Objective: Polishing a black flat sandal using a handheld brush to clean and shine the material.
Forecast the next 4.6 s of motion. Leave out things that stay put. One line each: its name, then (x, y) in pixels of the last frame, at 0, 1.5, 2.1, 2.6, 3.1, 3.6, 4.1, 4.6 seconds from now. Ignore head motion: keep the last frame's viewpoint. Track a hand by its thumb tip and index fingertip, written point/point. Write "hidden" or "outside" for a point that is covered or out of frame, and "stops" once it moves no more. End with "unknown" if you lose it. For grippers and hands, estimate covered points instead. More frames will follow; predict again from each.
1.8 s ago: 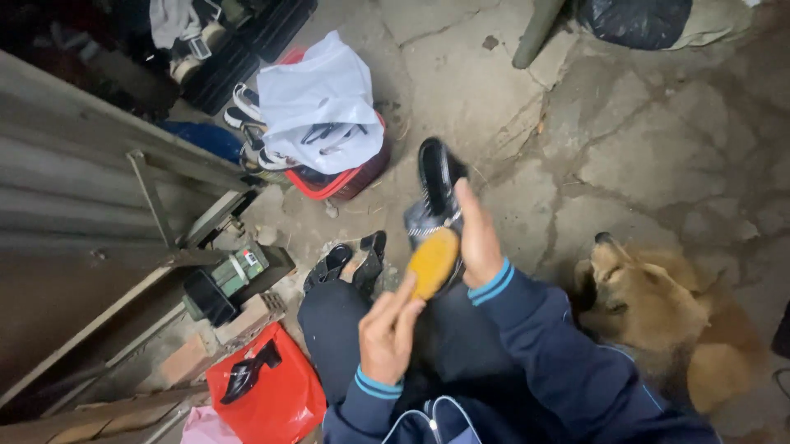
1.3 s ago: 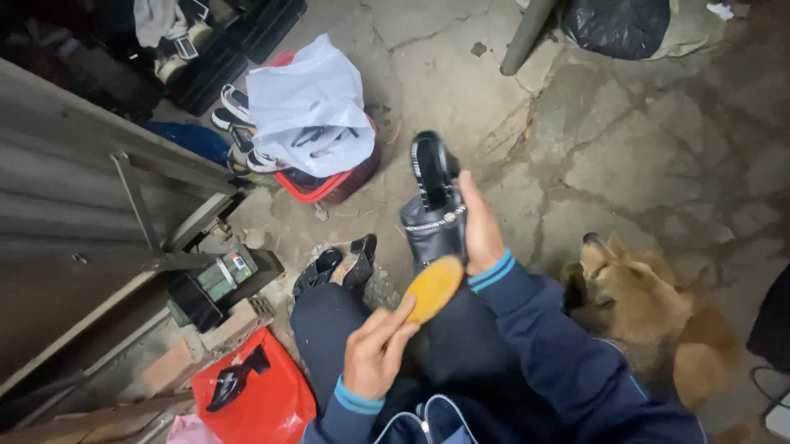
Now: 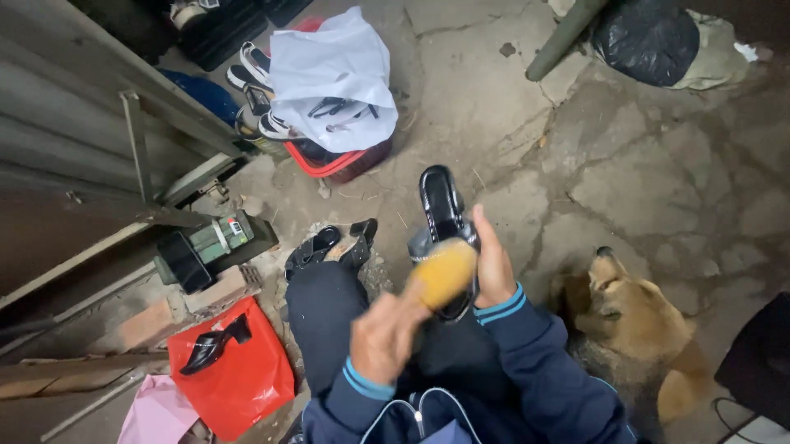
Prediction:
black heeled sandal with chain trim: (446, 232) (465, 241) (440, 268) (444, 264) (452, 209) (455, 265) (524, 211) (521, 222)
yellow oval shoe brush: (442, 274) (439, 256) (409, 238) (432, 241) (446, 247) (437, 246) (441, 313) (465, 301)
left hand: (407, 301)/(411, 291) (421, 296)/(414, 265) (398, 280)/(387, 250) (412, 277)/(404, 248) (423, 284)/(417, 250) (424, 302)/(420, 272) (420, 350)/(418, 321) (442, 340)/(437, 307)
right hand: (477, 209)/(448, 226) (479, 213)/(466, 211) (458, 246)/(439, 230) (460, 238)/(437, 237) (483, 209)/(453, 226) (496, 205)/(460, 233) (587, 186)/(523, 187) (548, 198)/(519, 185)

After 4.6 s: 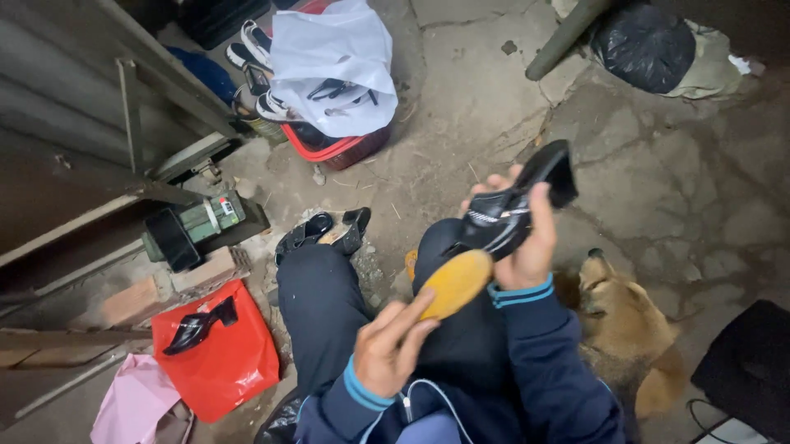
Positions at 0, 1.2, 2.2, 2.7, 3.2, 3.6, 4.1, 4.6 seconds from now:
black heeled sandal with chain trim: (512, 210) (482, 209) (452, 289) (482, 295) (488, 294) (479, 278) (493, 229) (496, 212)
yellow oval shoe brush: (454, 285) (406, 228) (420, 219) (417, 238) (423, 229) (451, 252) (446, 277) (402, 268)
left hand: (430, 322)/(426, 290) (393, 277)/(390, 248) (410, 267)/(406, 238) (413, 275)/(409, 251) (418, 268)/(414, 244) (433, 297)/(432, 269) (425, 308)/(424, 278) (392, 307)/(386, 276)
right hand: (540, 186)/(512, 173) (506, 187)/(475, 184) (459, 248)/(445, 248) (490, 261)/(462, 276) (489, 260)/(461, 276) (487, 244)/(473, 238) (508, 209)/(493, 214) (530, 204)/(527, 194)

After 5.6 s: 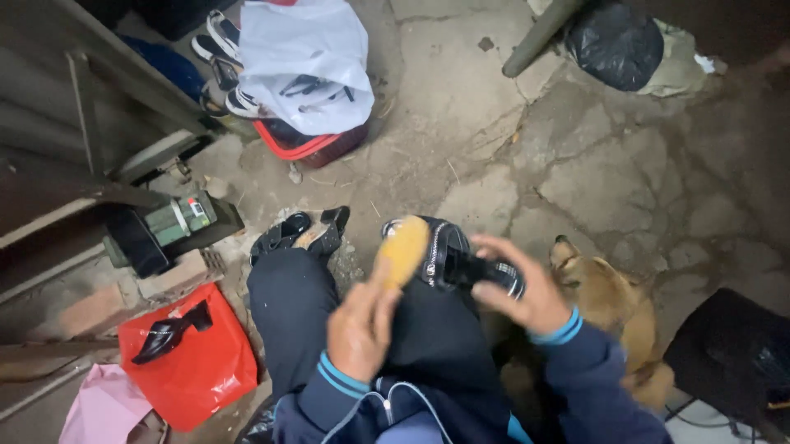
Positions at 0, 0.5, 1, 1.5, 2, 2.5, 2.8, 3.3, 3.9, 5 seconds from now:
black heeled sandal with chain trim: (454, 261) (435, 268) (437, 257) (441, 257) (438, 267) (430, 254) (446, 273) (430, 266) (439, 263) (460, 268)
yellow oval shoe brush: (402, 253) (393, 213) (376, 195) (377, 207) (403, 232) (436, 291) (425, 275) (440, 314) (453, 317) (404, 203)
left hand: (395, 298)/(390, 265) (385, 260)/(386, 236) (370, 244)/(372, 219) (370, 252)/(370, 224) (386, 272)/(385, 241) (407, 330)/(414, 305) (400, 303)/(403, 282) (411, 345)/(422, 312) (412, 346)/(423, 327) (411, 233)/(391, 205)
right hand: (474, 291)/(471, 242) (445, 312)/(457, 268) (470, 283)/(465, 249) (470, 286)/(465, 256) (435, 335)/(462, 257) (436, 336)/(461, 263) (440, 337)/(464, 262) (444, 323)/(457, 263) (449, 329)/(469, 269) (477, 317)/(480, 260)

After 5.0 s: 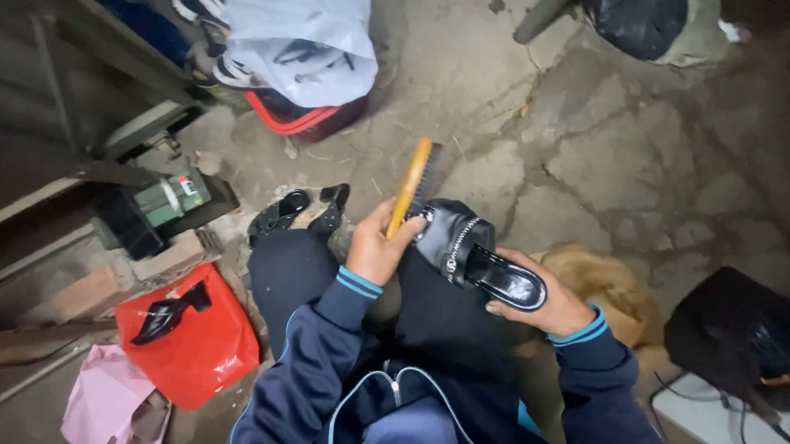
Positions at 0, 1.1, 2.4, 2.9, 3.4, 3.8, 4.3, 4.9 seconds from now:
black heeled sandal with chain trim: (470, 257) (460, 266) (426, 245) (450, 248) (443, 286) (445, 290) (465, 253) (454, 245)
yellow oval shoe brush: (412, 187) (414, 227) (379, 196) (372, 217) (399, 169) (428, 171) (418, 319) (449, 231)
left hand: (420, 220)/(397, 188) (415, 264)/(397, 238) (375, 247)/(374, 229) (358, 253)/(340, 221) (414, 228)/(393, 176) (428, 222)/(406, 175) (397, 355)/(398, 316) (430, 283)/(428, 246)
right hand: (487, 308)/(491, 248) (478, 284)/(471, 267) (462, 244)/(458, 268) (483, 280)/(463, 271) (578, 286)/(543, 257) (484, 247)/(423, 252) (490, 229)/(449, 219) (499, 236)/(488, 211)

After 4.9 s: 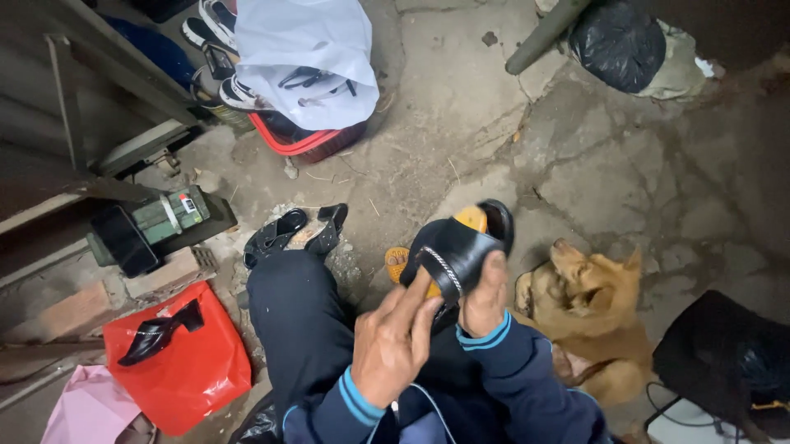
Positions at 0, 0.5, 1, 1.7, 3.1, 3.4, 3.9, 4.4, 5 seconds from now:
black heeled sandal with chain trim: (452, 265) (513, 228) (466, 262) (527, 243) (475, 262) (473, 264) (548, 227) (484, 278) (512, 260)
yellow oval shoe brush: (448, 252) (459, 284) (449, 282) (471, 304) (441, 301) (449, 290) (439, 316) (462, 311) (458, 304)
left hand: (429, 303)/(428, 266) (435, 323)/(437, 280) (436, 309)/(432, 270) (445, 341)/(448, 296) (439, 332)/(439, 286) (438, 327)/(440, 284) (413, 359)/(415, 319) (449, 342)/(453, 299) (433, 345)/(436, 301)
right hand: (495, 257)/(485, 232) (566, 215)/(501, 189) (511, 239)/(446, 212) (586, 235)/(521, 195) (538, 249)/(511, 225) (540, 233)/(481, 208) (615, 216)/(555, 186) (550, 258)/(489, 218) (538, 265)/(556, 240)

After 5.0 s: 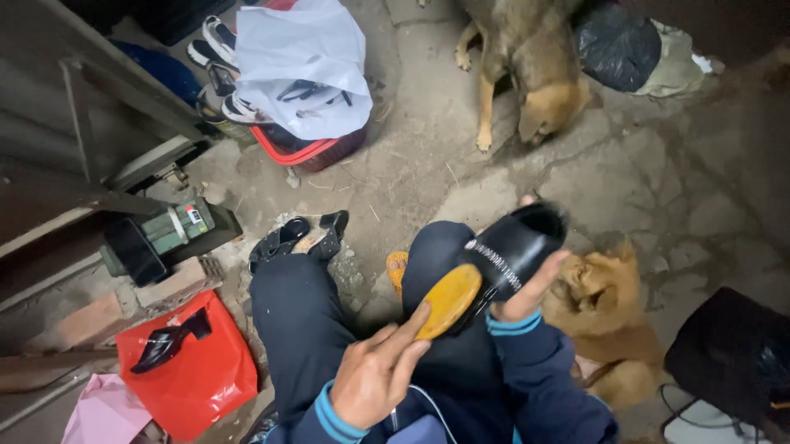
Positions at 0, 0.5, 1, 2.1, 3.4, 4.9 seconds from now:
black heeled sandal with chain trim: (504, 259) (480, 252) (508, 233) (451, 336) (444, 319) (467, 250)
yellow oval shoe brush: (447, 301) (437, 292) (416, 328) (379, 253) (410, 271) (419, 286)
left hand: (423, 341)/(426, 298) (415, 337)/(418, 295) (394, 363)/(394, 325) (375, 299)/(371, 277) (381, 300)/(366, 261) (409, 320)/(408, 284)
right hand: (529, 264)/(545, 239) (548, 231)/(502, 191) (568, 209)/(508, 180) (482, 248)/(429, 253) (492, 223)/(439, 234) (511, 242)/(525, 222)

